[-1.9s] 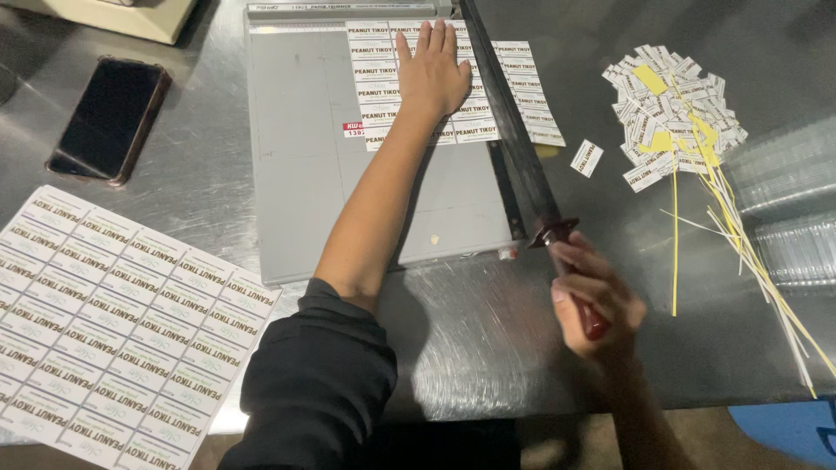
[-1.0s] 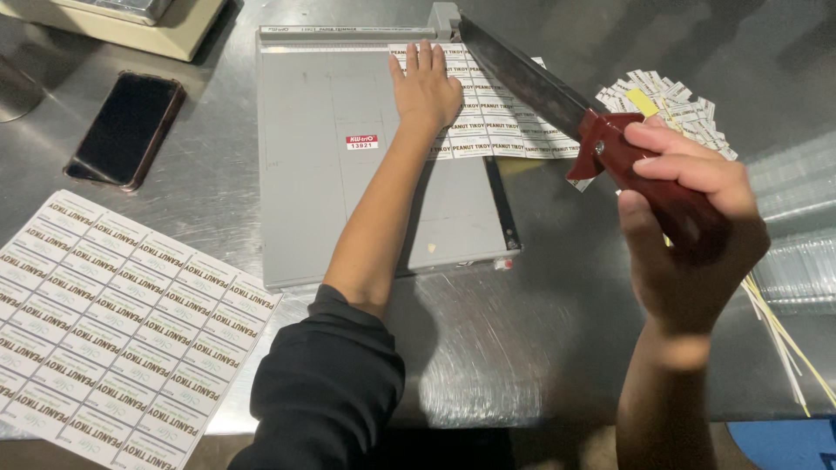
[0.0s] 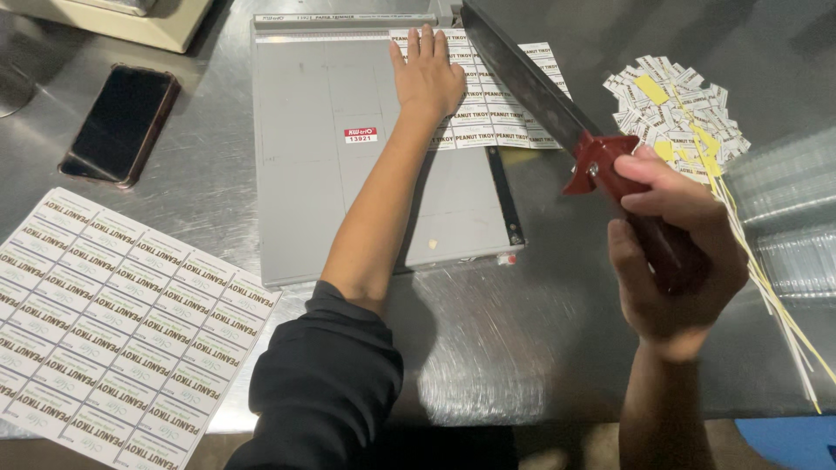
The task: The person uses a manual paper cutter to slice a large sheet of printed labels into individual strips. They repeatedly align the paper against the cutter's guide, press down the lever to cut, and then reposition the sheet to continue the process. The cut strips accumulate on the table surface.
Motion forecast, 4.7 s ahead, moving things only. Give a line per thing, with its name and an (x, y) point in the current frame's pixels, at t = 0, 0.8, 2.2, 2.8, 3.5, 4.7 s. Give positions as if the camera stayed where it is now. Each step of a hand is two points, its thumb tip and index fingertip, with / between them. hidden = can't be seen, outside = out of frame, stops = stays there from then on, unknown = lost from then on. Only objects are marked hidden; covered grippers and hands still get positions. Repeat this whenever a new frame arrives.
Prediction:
paper cutter blade arm with red handle: (575, 137) (548, 181) (532, 190) (606, 88) (584, 121) (544, 173)
partly cut sheet of printed labels: (481, 91) (484, 91) (485, 89) (472, 89) (511, 92) (516, 90)
left hand: (453, 67)/(436, 30) (454, 65)/(437, 30) (455, 63)/(437, 26) (412, 65)/(396, 29) (452, 65)/(435, 29) (454, 64)/(436, 28)
right hand: (619, 219)/(641, 199) (570, 272)/(588, 264) (544, 296)/(556, 288) (700, 138)/(736, 88) (634, 190)/(672, 167) (571, 270)/(589, 251)

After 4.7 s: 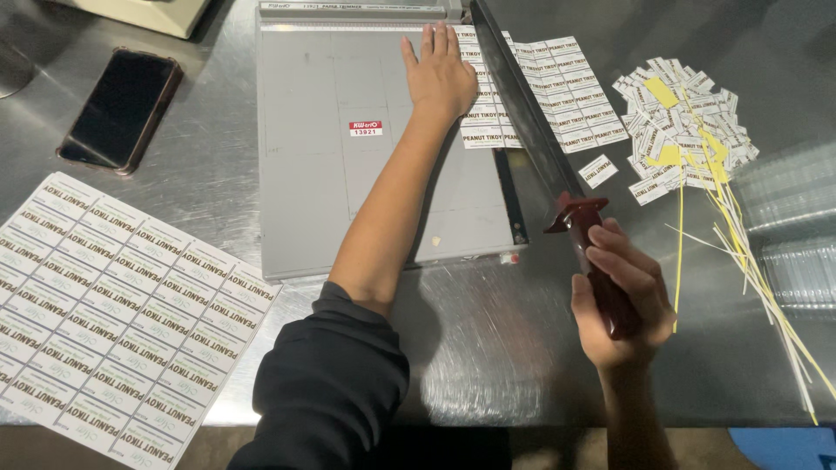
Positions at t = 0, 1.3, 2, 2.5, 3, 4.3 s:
paper cutter blade arm with red handle: (554, 176) (545, 182) (546, 191) (547, 189) (620, 125) (664, 96)
partly cut sheet of printed labels: (525, 91) (531, 90) (541, 95) (544, 94) (526, 94) (423, 129)
left hand: (464, 64)/(447, 27) (479, 127)/(463, 49) (484, 127)/(465, 47) (487, 127)/(467, 46) (476, 124)/(453, 60) (326, 83)/(341, 105)
right hand: (578, 274)/(597, 255) (561, 298)/(575, 277) (556, 299)/(572, 286) (559, 297)/(574, 286) (690, 176)/(685, 167) (761, 98)/(741, 112)

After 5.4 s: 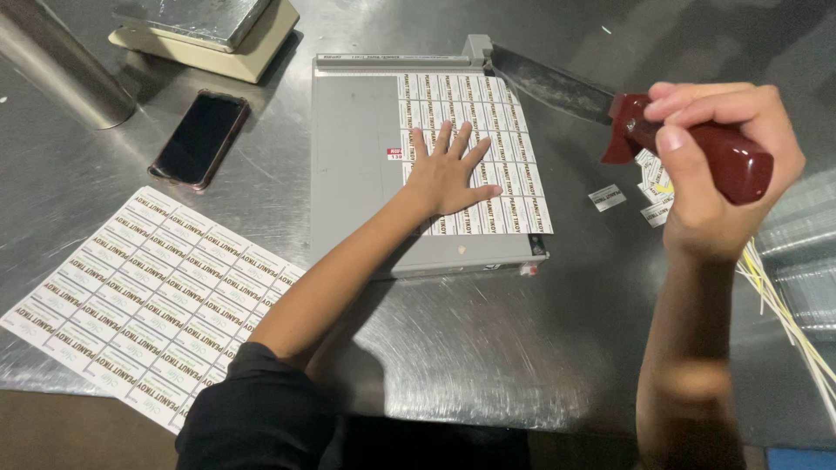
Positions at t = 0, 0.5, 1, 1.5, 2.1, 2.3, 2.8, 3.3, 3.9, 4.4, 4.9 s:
paper cutter blade arm with red handle: (617, 112) (602, 122) (604, 119) (605, 121) (602, 128) (603, 130) (605, 132) (591, 146) (572, 174) (564, 184) (562, 194)
left hand: (499, 192)/(485, 139) (498, 138)/(475, 93) (489, 120)/(469, 85) (494, 172)/(482, 99) (497, 168)/(484, 98) stops
right hand: (670, 126)/(682, 126) (644, 167)/(654, 142) (642, 163)/(657, 143) (640, 160)/(656, 141) (632, 170)/(656, 153) (635, 170)/(659, 153) (638, 172)/(663, 156) (632, 205)/(641, 192) (599, 254)/(609, 244) (589, 267)/(601, 258) (574, 287)/(589, 277)

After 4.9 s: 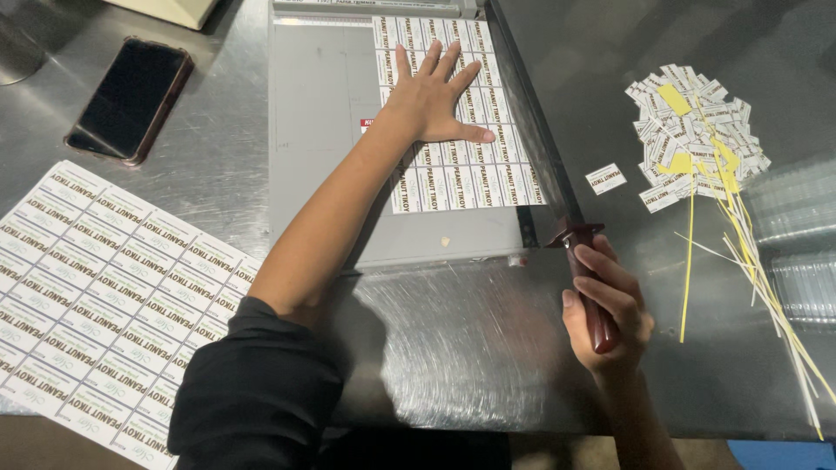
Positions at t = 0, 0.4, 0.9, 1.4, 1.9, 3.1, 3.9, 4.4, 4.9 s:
paper cutter blade arm with red handle: (556, 185) (552, 186) (545, 191) (598, 141) (631, 115) (631, 115) (628, 110) (617, 118) (605, 140)
partly cut sheet of printed labels: (456, 111) (456, 110) (452, 110) (448, 110) (447, 113) (450, 114) (469, 122) (471, 116) (471, 115)
left hand: (489, 148)/(474, 61) (490, 148)/(474, 60) (490, 147)/(473, 59) (485, 152)/(468, 61) (484, 154)/(472, 66) (485, 150)/(473, 61) (508, 152)/(486, 66) (511, 148)/(481, 57) unknown
right hand: (565, 288)/(583, 282) (552, 300)/(574, 289) (541, 316)/(562, 294) (646, 245)/(693, 209) (552, 229)/(556, 161) (498, 73)/(500, 35) (665, 209)/(756, 110) (683, 185)/(720, 154) (649, 227)/(687, 196)

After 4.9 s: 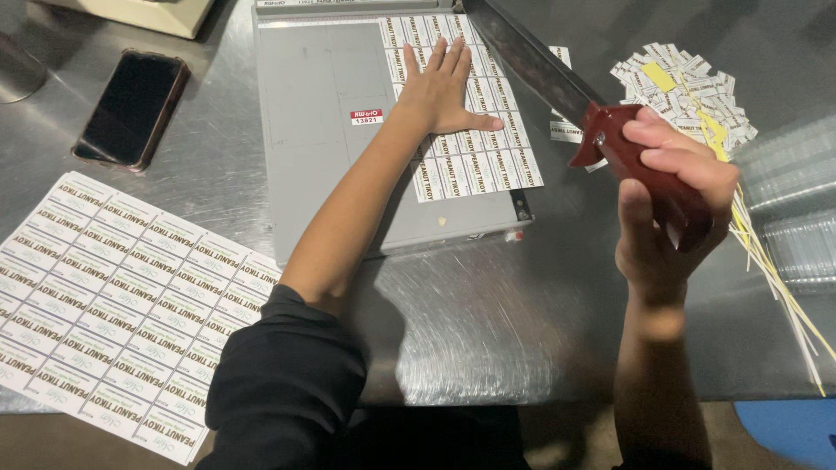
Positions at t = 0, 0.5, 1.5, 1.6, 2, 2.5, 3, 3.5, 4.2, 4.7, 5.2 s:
paper cutter blade arm with red handle: (584, 112) (582, 117) (552, 142) (550, 145) (548, 145) (540, 158) (537, 166) (581, 122) (589, 122) stops
partly cut sheet of printed labels: (458, 104) (459, 104) (460, 103) (460, 102) (460, 100) (457, 98) (453, 101) (442, 105) (417, 110) stops
cut strip of yellow-backed labels: hidden hidden hidden hidden hidden hidden hidden (527, 106) (525, 101) (513, 84) (500, 78)
right hand: (628, 189)/(663, 157) (624, 188)/(660, 162) (583, 237)/(605, 225) (577, 243)/(598, 228) (576, 246)/(598, 232) (550, 265)/(575, 251) (542, 288)/(570, 262) (628, 221)/(693, 155) (494, 151)/(510, 99) (506, 116)/(534, 86) (495, 99)/(503, 84)

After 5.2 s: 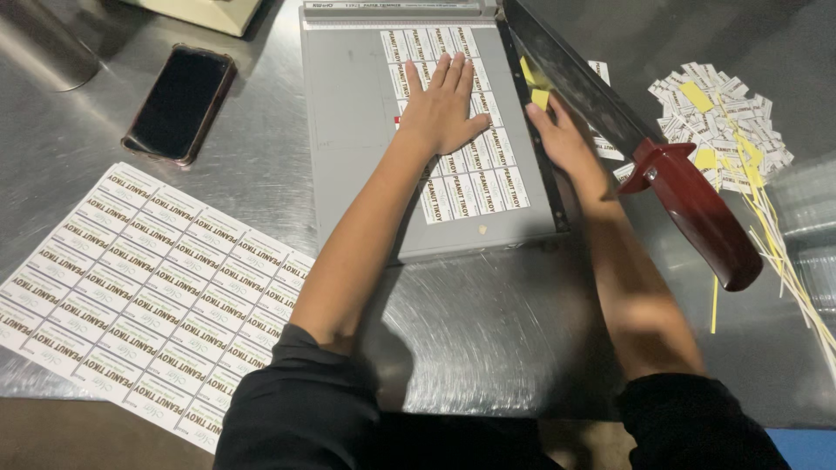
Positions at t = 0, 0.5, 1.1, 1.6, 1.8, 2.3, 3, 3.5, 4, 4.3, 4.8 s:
paper cutter blade arm with red handle: (632, 144) (632, 144) (625, 149) (684, 71) (677, 82) (667, 100) (647, 128) (611, 156) (592, 162) (591, 163) (577, 174)
partly cut sheet of printed labels: (453, 121) (456, 123) (472, 128) (486, 119) (497, 113) (499, 110) stops
cut strip of yellow-backed labels: (538, 91) (557, 93) (613, 98) stops
left hand: (485, 120)/(463, 60) (487, 120)/(465, 60) (499, 119)/(479, 58) (494, 121)/(460, 52) (504, 116)/(471, 46) unknown
right hand: (532, 113)/(540, 98) (534, 92)/(541, 59) (664, 265)/(741, 196) outside outside (824, 163)/(826, 138) (779, 213)/(776, 199) (683, 281)/(697, 263) (652, 294)/(664, 278) (654, 295)/(664, 281) (611, 307)/(632, 298)

